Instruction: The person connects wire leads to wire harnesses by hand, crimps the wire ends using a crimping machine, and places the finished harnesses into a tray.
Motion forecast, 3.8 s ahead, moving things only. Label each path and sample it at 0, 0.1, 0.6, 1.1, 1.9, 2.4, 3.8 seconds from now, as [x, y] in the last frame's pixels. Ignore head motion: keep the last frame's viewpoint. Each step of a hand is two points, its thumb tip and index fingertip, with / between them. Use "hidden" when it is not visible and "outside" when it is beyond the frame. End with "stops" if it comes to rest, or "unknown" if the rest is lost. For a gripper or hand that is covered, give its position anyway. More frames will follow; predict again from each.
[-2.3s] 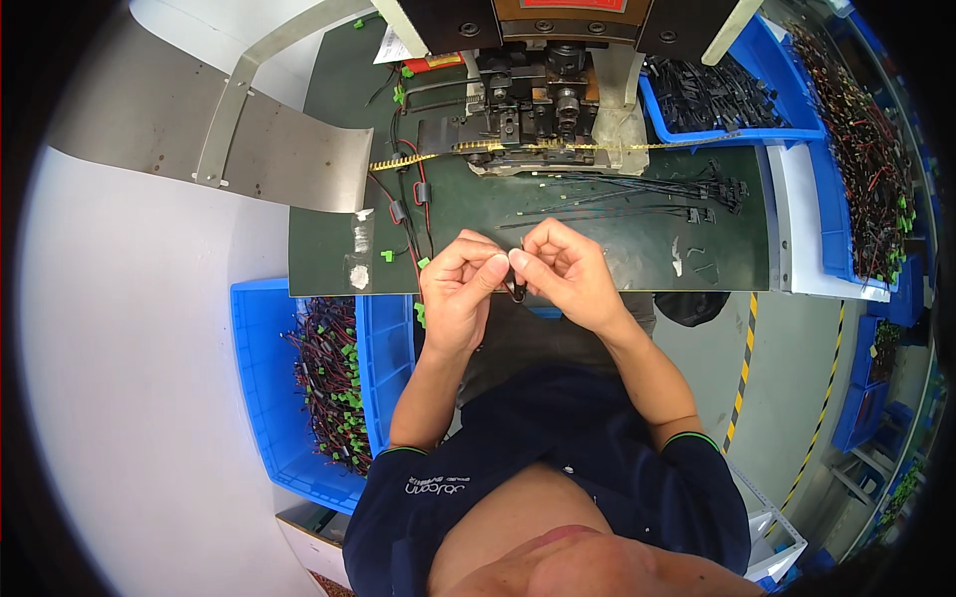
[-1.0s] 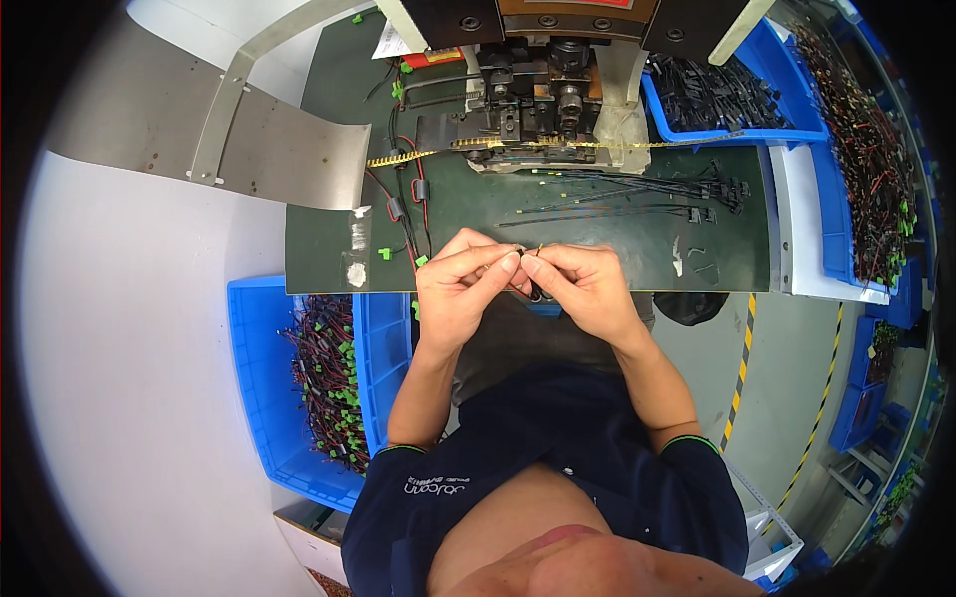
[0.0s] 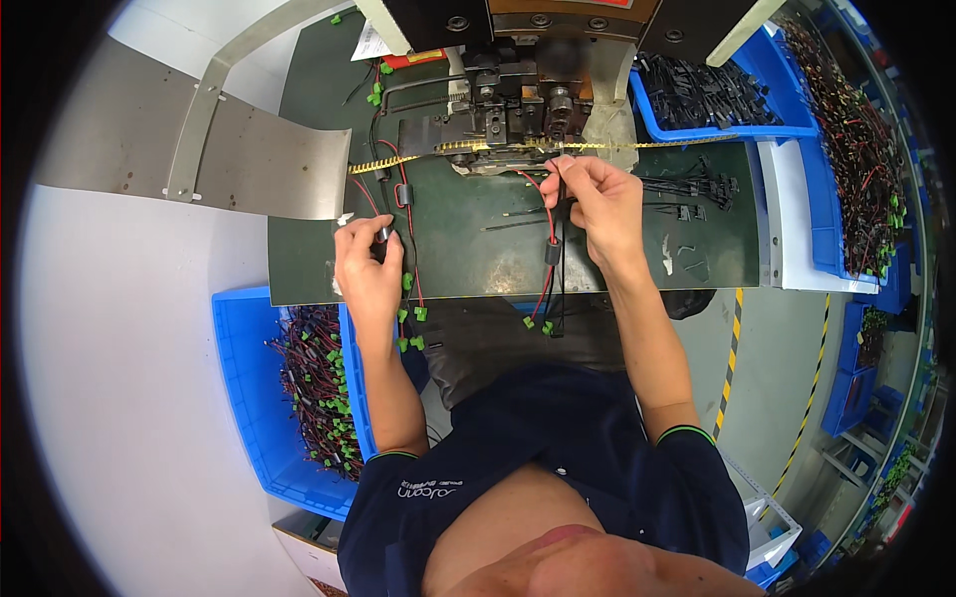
red and black wire harness with green connectors: [553, 254] [549, 251] [546, 249] [584, 296] hidden hidden hidden
red and black wire harness with green connectors: [381, 239] [375, 237] [366, 260] [344, 267] [352, 390] [531, 305] [508, 297]
black wire lead: hidden hidden hidden hidden hidden [557, 217] [521, 277]
left hand: [389, 238]/[381, 218] [386, 241]/[376, 221] [349, 222]/[342, 219] [308, 239]/[310, 219] [333, 392]/[332, 388] [500, 276]/[499, 269] [494, 266]/[489, 260]
right hand: [560, 159]/[548, 170] [555, 155]/[545, 168] [552, 152]/[544, 162] [594, 244]/[582, 261] [787, 165]/[787, 149] [565, 230]/[566, 223] [519, 279]/[520, 268]

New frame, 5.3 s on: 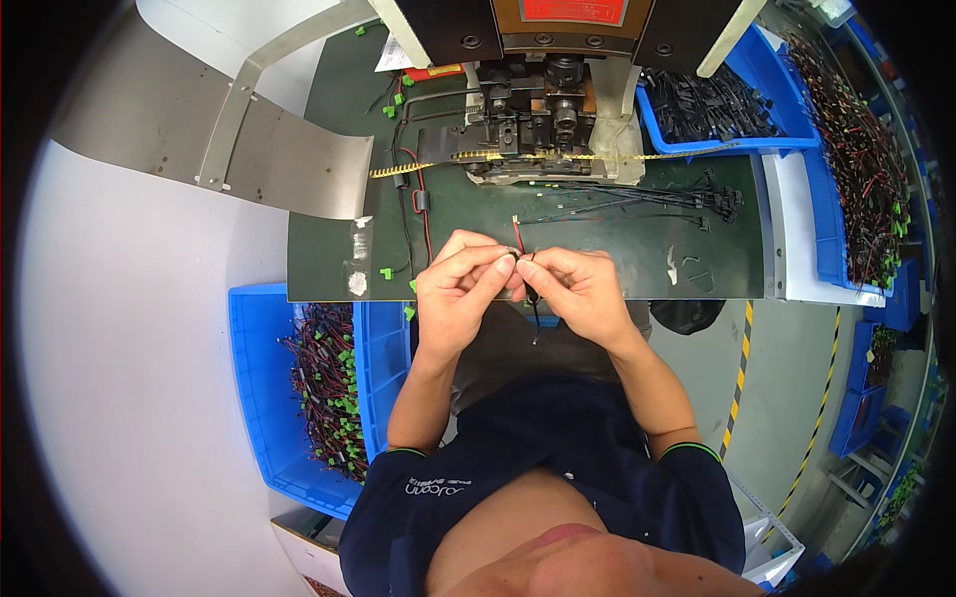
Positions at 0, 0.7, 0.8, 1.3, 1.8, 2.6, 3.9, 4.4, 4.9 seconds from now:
red and black wire harness with green connectors: [532, 293] [539, 293] [540, 294] [540, 296] [539, 294] [540, 298] [560, 256] [560, 254] [736, 349]
red and black wire harness with green connectors: [420, 200] [420, 200] [420, 200] [420, 200] [420, 200] [420, 200] [431, 200] [431, 218] [430, 260]
black wire lead: [536, 310] [544, 308] [546, 308] [545, 309] [544, 307] [547, 308] [567, 250] [568, 253] [732, 369]
left hand: [506, 264]/[513, 253] [514, 273]/[511, 251] [521, 273]/[521, 250] [513, 258]/[518, 243] [519, 263]/[523, 250] [519, 264]/[526, 255] [437, 223]/[438, 201] [437, 227]/[430, 214] [430, 242]/[422, 214]
right hand: [522, 269]/[517, 274] [531, 264]/[519, 261] [530, 266]/[521, 263] [529, 271]/[522, 275] [532, 267]/[524, 279] [531, 271]/[523, 281] [566, 168]/[559, 178] [566, 166]/[556, 175] [798, 321]/[785, 335]

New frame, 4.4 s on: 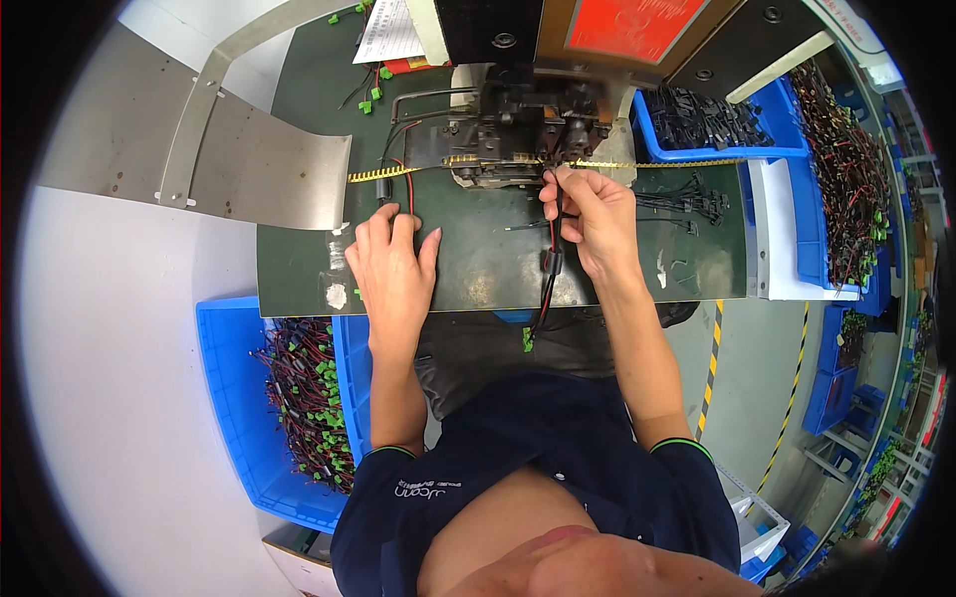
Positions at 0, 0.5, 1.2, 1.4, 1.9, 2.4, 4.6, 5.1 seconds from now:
red and black wire harness with green connectors: [553, 261] [730, 355] hidden hidden hidden hidden hidden hidden
red and black wire harness with green connectors: [414, 224] [422, 268] [430, 297] [426, 304] [533, 302] [537, 301] [545, 312] [571, 313]
black wire lead: [560, 260] [727, 374] hidden hidden hidden hidden hidden hidden
black wire lead: hidden hidden hidden [571, 225] [581, 253] [548, 287] [546, 310] [566, 314]
left hand: [420, 233]/[413, 219] [413, 250]/[403, 219] [385, 269]/[384, 256] [373, 291]/[369, 282] [477, 273]/[486, 273] [507, 271]/[510, 253] [516, 285]/[514, 283] [545, 273]/[543, 271]
right hand: [560, 170]/[548, 178] [788, 328]/[776, 341] [674, 228]/[669, 218] [585, 242]/[584, 234] [594, 264]/[597, 253] [520, 292]/[516, 282] [531, 282]/[527, 282] [553, 286]/[542, 285]

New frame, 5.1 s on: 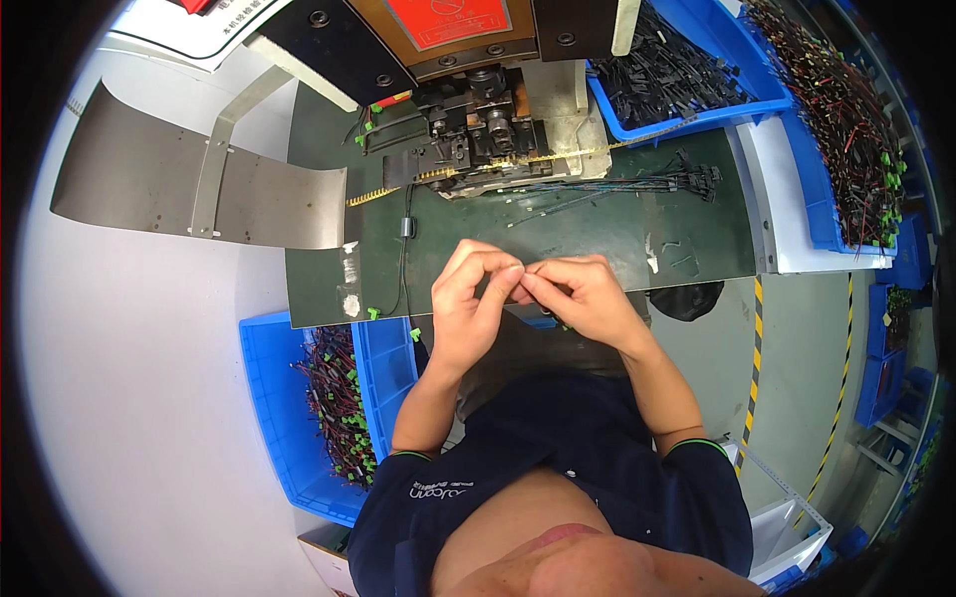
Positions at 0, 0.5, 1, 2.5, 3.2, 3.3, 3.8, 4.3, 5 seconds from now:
red and black wire harness with green connectors: [526, 300] [537, 307] [541, 308] [535, 256] [558, 293] [623, 309] hidden hidden hidden
red and black wire harness with green connectors: [406, 227] [406, 227] [406, 227] [410, 231] [422, 251] [421, 272] [453, 307] [518, 305] [516, 295]
black wire lead: [544, 306] [545, 309] [552, 311] [542, 261] [568, 298] [611, 336] hidden hidden hidden
left hand: [517, 268]/[515, 265] [513, 271]/[516, 257] [513, 267]/[517, 256] [429, 239]/[422, 227] [428, 250]/[407, 224] [426, 258]/[408, 228] [411, 298]/[421, 296] [475, 291]/[486, 283] [489, 267]/[491, 260]
right hand: [529, 280]/[522, 280] [525, 270]/[514, 279] [523, 273]/[515, 282] [526, 176]/[511, 184] [563, 251]/[555, 269] [626, 291]/[616, 312] unknown

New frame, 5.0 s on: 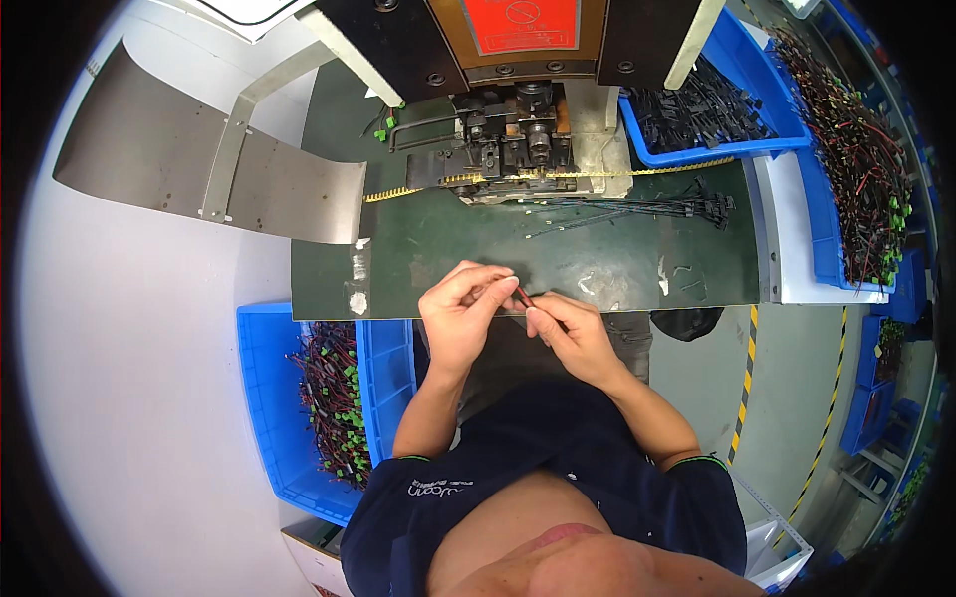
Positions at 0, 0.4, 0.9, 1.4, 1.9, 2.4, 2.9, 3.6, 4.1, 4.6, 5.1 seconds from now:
red and black wire harness with green connectors: [532, 307] [535, 301] [522, 310] [509, 309] [511, 307] [512, 310] [519, 310] stops
black wire lead: hidden hidden hidden [630, 223] [575, 288] [543, 313] [530, 304] [526, 301] [535, 313] stops
left hand: [506, 277]/[508, 270] [483, 264]/[507, 268] [474, 285]/[476, 282] [466, 279]/[471, 268] [478, 280]/[483, 271] [475, 282]/[479, 269] [489, 289]/[492, 279] [499, 286]/[496, 278] [496, 286]/[495, 281] [501, 282]/[502, 270] [501, 284]/[503, 270]
right hand: [531, 313]/[519, 306] [537, 305]/[526, 304] [612, 222]/[615, 202] [649, 228]/[647, 216] [585, 299]/[587, 292] [548, 321]/[547, 313] [527, 304]/[528, 294] [523, 285]/[527, 287] [514, 285]/[508, 289] stops

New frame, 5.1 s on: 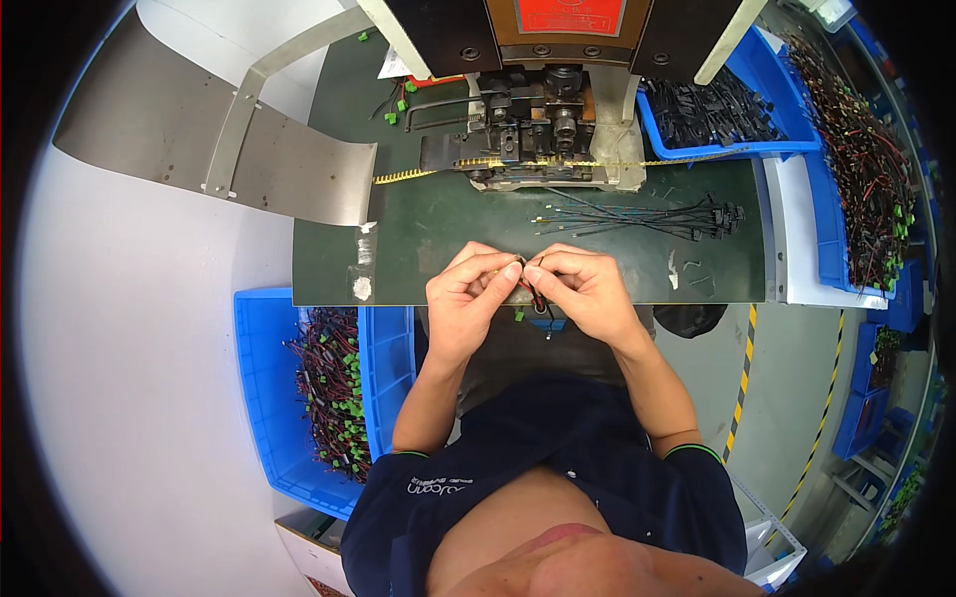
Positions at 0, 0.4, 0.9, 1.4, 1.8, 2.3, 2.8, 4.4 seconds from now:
red and black wire harness with green connectors: [539, 303] [539, 302] [560, 269] [552, 259] [553, 259] [782, 332] hidden hidden
black wire lead: [550, 309] [549, 308] [568, 273] [563, 265] [564, 264] [775, 352] hidden hidden
left hand: [514, 271]/[516, 258] [516, 268]/[517, 256] [481, 254]/[479, 247] [470, 251]/[466, 245] [471, 252]/[467, 245] [466, 256]/[466, 249] [468, 254]/[466, 248] [482, 252]/[481, 249]
right hand: [530, 274]/[523, 278] [533, 270]/[526, 275] [568, 190]/[562, 204] [567, 175]/[561, 188] [568, 175]/[562, 187] [832, 315]/[818, 324] [904, 139]/[900, 124] [900, 128]/[892, 112]

